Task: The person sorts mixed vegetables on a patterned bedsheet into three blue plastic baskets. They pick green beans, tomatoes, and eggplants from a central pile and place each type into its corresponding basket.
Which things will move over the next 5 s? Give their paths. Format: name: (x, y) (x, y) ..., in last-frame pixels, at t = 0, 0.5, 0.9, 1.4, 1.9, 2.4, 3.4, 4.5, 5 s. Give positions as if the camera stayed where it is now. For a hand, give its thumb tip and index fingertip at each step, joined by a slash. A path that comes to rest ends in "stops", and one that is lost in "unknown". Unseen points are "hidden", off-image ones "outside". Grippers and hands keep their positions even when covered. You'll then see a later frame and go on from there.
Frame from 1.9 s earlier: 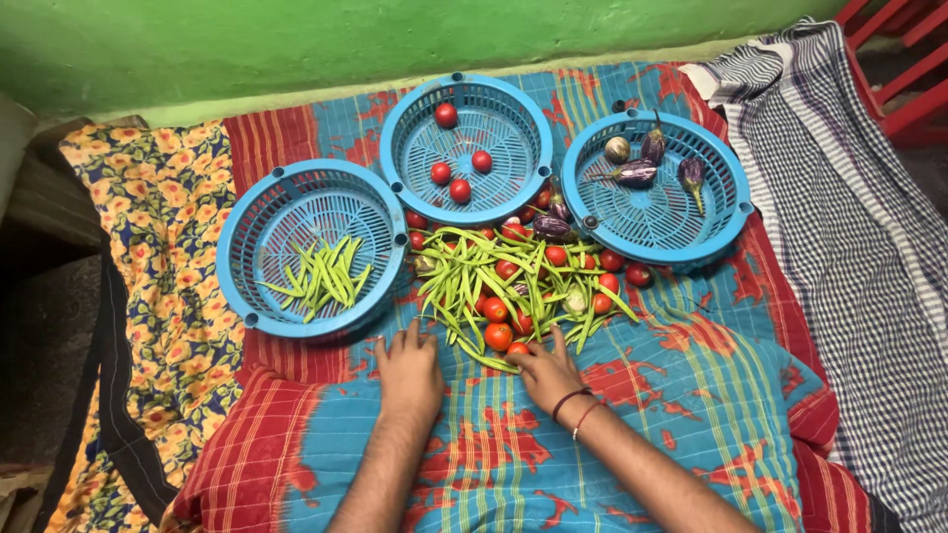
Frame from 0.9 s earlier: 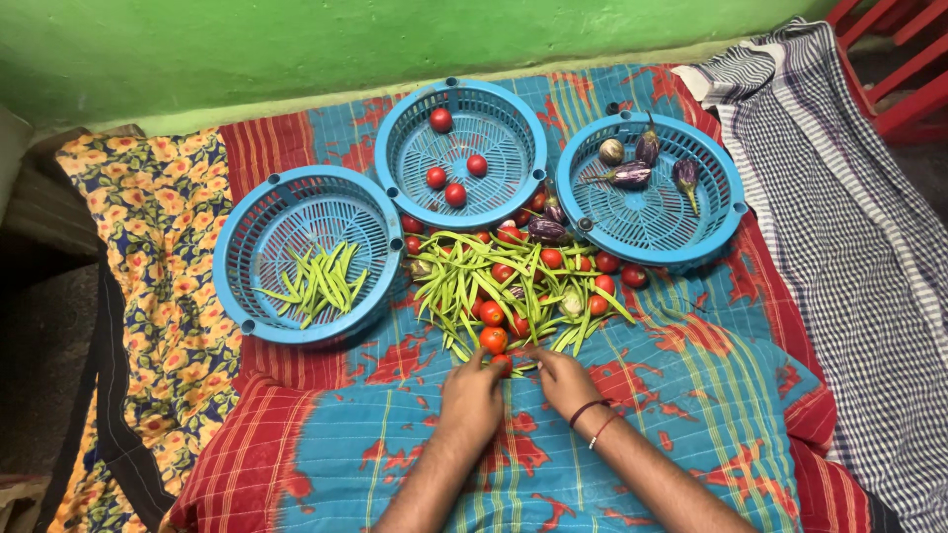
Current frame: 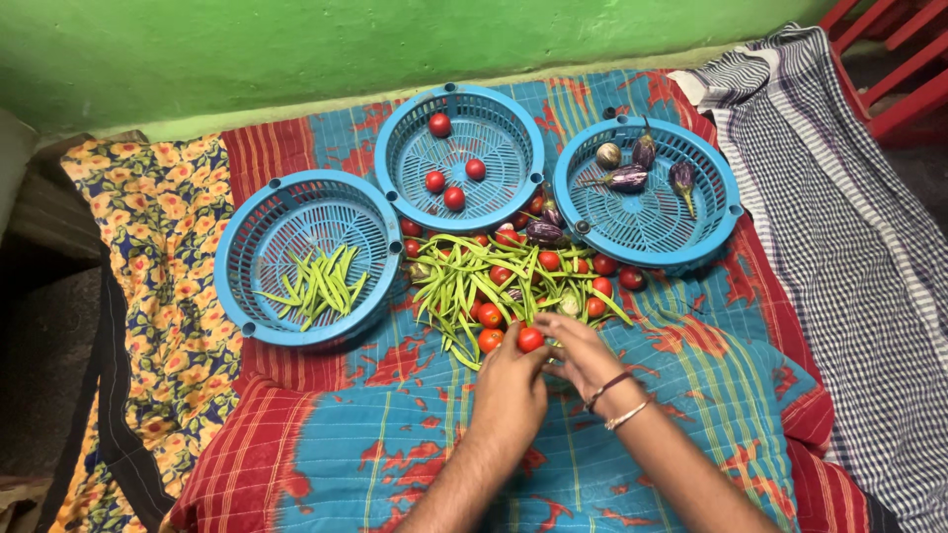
small red tomato: (530, 339) (559, 321) (574, 323) (460, 147) stops
large orange-red tomato: (490, 341) (490, 341) (490, 341) (490, 341) (490, 341) (491, 336) (516, 326) (537, 297) (555, 304)
left hand: (532, 379)/(547, 352) (549, 366)/(563, 323) (434, 345)/(441, 316) (438, 352)/(444, 327) (476, 374)/(492, 346) (493, 368)/(507, 340) (524, 358)/(532, 326) (546, 317)/(518, 267) (553, 336)/(531, 285)
right hand: (554, 326)/(539, 319) (565, 301)/(543, 290) (578, 305)/(564, 304) (580, 245)/(552, 252) (588, 327)/(583, 318) (589, 329)/(581, 318) (556, 324)/(541, 319) (560, 286)/(538, 270) (561, 280)/(540, 274)

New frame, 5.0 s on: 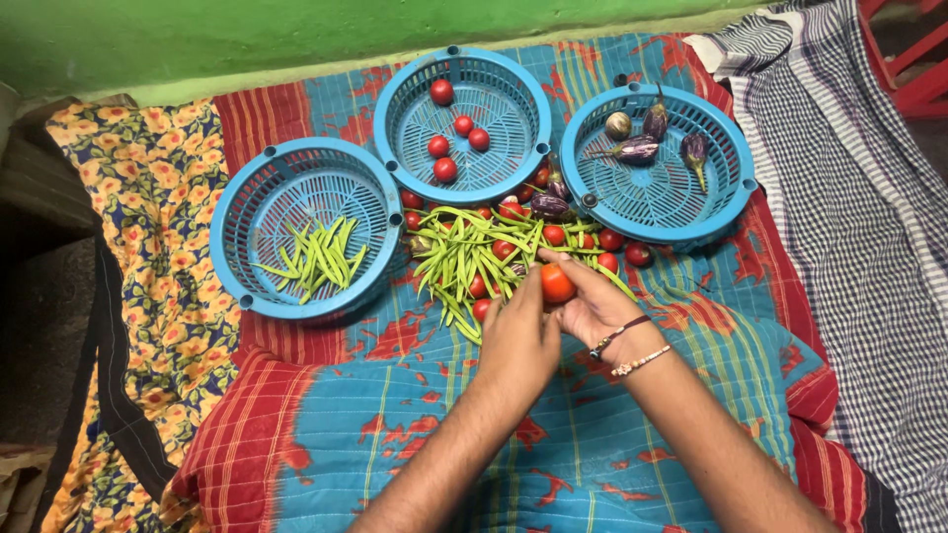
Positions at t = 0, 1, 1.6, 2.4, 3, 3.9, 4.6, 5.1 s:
large orange-red tomato: (555, 283) (453, 143) stops
red tomato: (483, 311) (483, 311) (485, 307) (484, 307) (544, 297) (542, 185) (466, 99) (466, 99)
left hand: (553, 316)/(532, 263) (473, 334)/(481, 309) (484, 352)/(500, 315) (482, 352)/(497, 317) (537, 343)/(554, 311) (440, 332)/(448, 307) (457, 336)/(456, 305) (446, 323)/(446, 293)
right hand: (563, 259)/(541, 252) (577, 235)/(563, 234) (570, 298)/(563, 288) (557, 311)/(554, 297) (562, 278)/(534, 275) (588, 189)/(558, 200) (580, 296)/(573, 286) (564, 305)/(556, 288)

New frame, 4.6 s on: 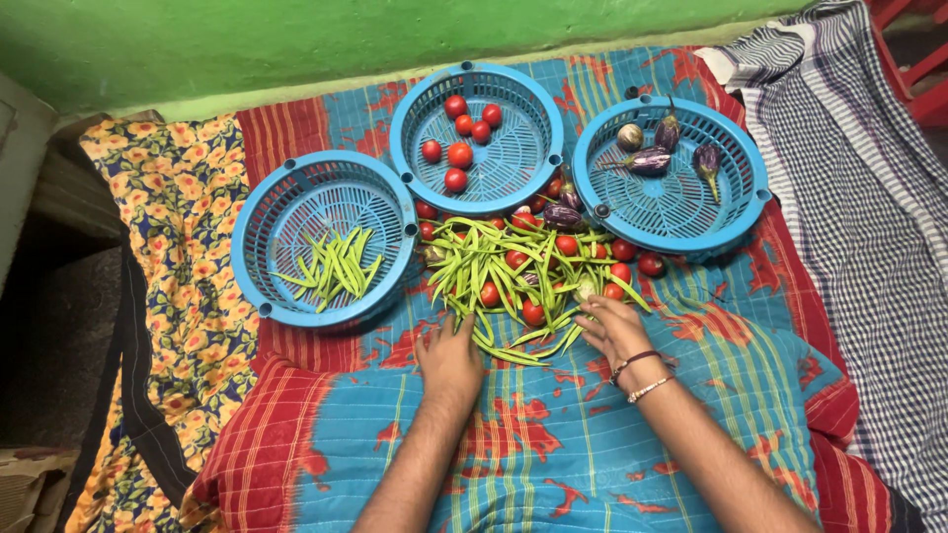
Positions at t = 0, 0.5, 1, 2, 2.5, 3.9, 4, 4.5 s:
left hand: (470, 347)/(469, 316) (459, 334)/(459, 304) (518, 332)/(524, 299) (423, 322)/(417, 295) (500, 343)/(510, 309) (378, 298)/(360, 259) (401, 311)/(389, 272) (472, 353)/(478, 311)
right hand: (593, 308)/(586, 297) (577, 317)/(569, 300) (542, 329)/(527, 317) (556, 341)/(542, 324) (547, 334)/(531, 317) (575, 324)/(567, 312) (570, 324)/(560, 314) (564, 325)/(548, 311)

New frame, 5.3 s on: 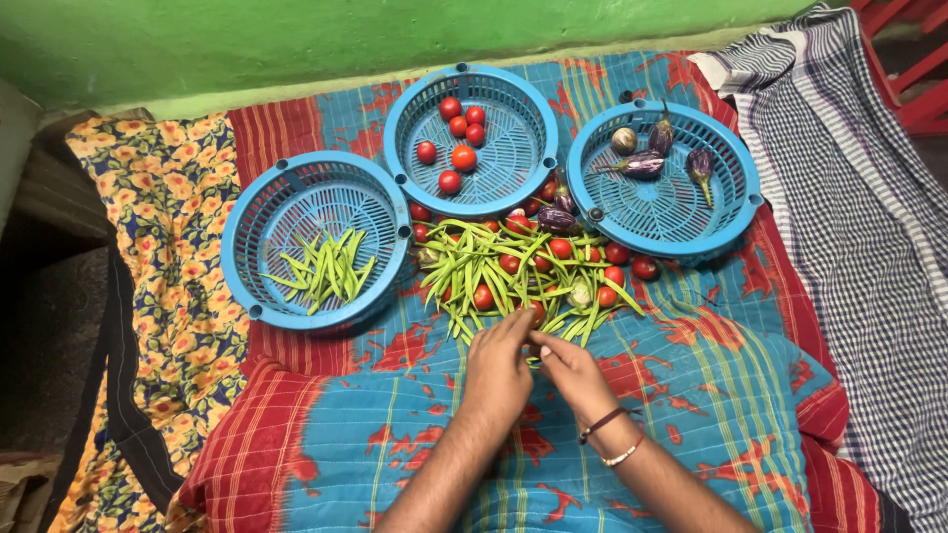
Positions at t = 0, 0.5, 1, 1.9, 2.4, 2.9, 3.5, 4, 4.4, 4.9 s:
short green bean: hidden (500, 324) (372, 237) hidden hidden hidden hidden hidden hidden hidden
left hand: (516, 350)/(530, 308) (484, 344)/(498, 304) (377, 301)/(369, 256) (481, 361)/(485, 345) (478, 349)/(486, 320) (510, 339)/(517, 304) (512, 353)/(519, 325) (506, 370)/(510, 345) (485, 369)/(496, 332) (379, 304)/(353, 263)
right hand: (541, 350)/(530, 333) (540, 345)/(521, 328) (580, 324)/(567, 312) (581, 334)/(572, 324) (562, 343)/(545, 329) (545, 349)/(524, 331) (544, 341)/(530, 325) (554, 343)/(545, 332) (566, 334)/(556, 323) (574, 338)/(567, 328)

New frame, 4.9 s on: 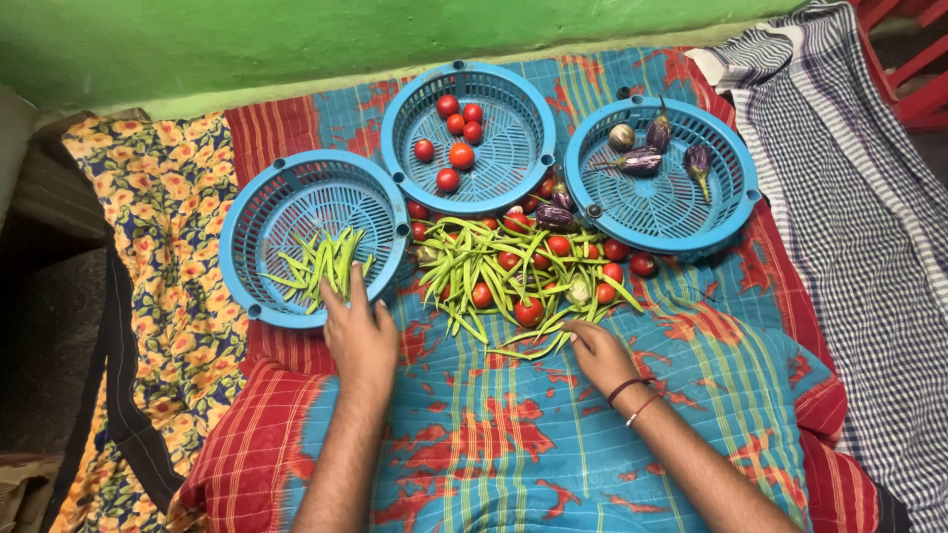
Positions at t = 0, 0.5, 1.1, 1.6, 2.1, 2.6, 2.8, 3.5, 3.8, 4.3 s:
left hand: (378, 305)/(352, 264) (468, 356)/(471, 326) (469, 360)/(477, 326) (510, 353)/(523, 318) (407, 315)/(407, 275) (411, 331)/(406, 295) (429, 342)/(430, 309) (498, 353)/(509, 317) (528, 365)/(540, 322) (420, 311)/(413, 277)
right hand: (573, 337)/(566, 327) (555, 358)/(541, 340) (555, 351)/(541, 340) (539, 361)/(519, 339) (585, 331)/(577, 321) (588, 343)/(577, 335) (592, 344)/(582, 334) (574, 331)/(554, 322) (558, 327)/(536, 314) (585, 331)/(573, 320)

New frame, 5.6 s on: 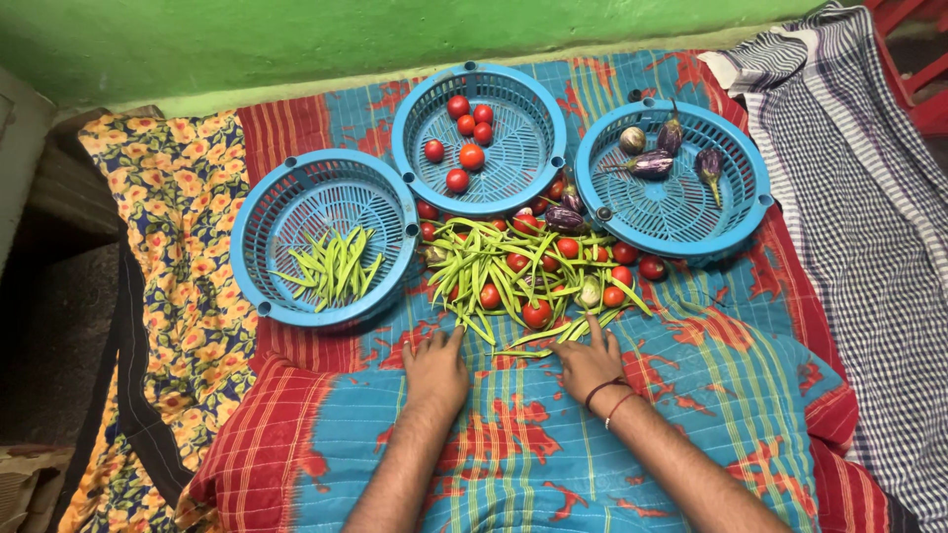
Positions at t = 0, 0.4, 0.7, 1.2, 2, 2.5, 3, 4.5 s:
left hand: (457, 360)/(458, 327) (480, 382)/(502, 348) (518, 391)/(537, 357) (490, 359)/(505, 321) (463, 356)/(470, 342) (486, 366)/(486, 349) (487, 362)/(491, 338) (539, 373)/(556, 343)
right hand: (570, 367)/(548, 345) (574, 364)/(544, 339) (570, 368)/(540, 342) (588, 330)/(582, 318) (582, 353)/(574, 341) (572, 365)/(562, 347) (570, 353)/(558, 342) (589, 363)/(553, 335)

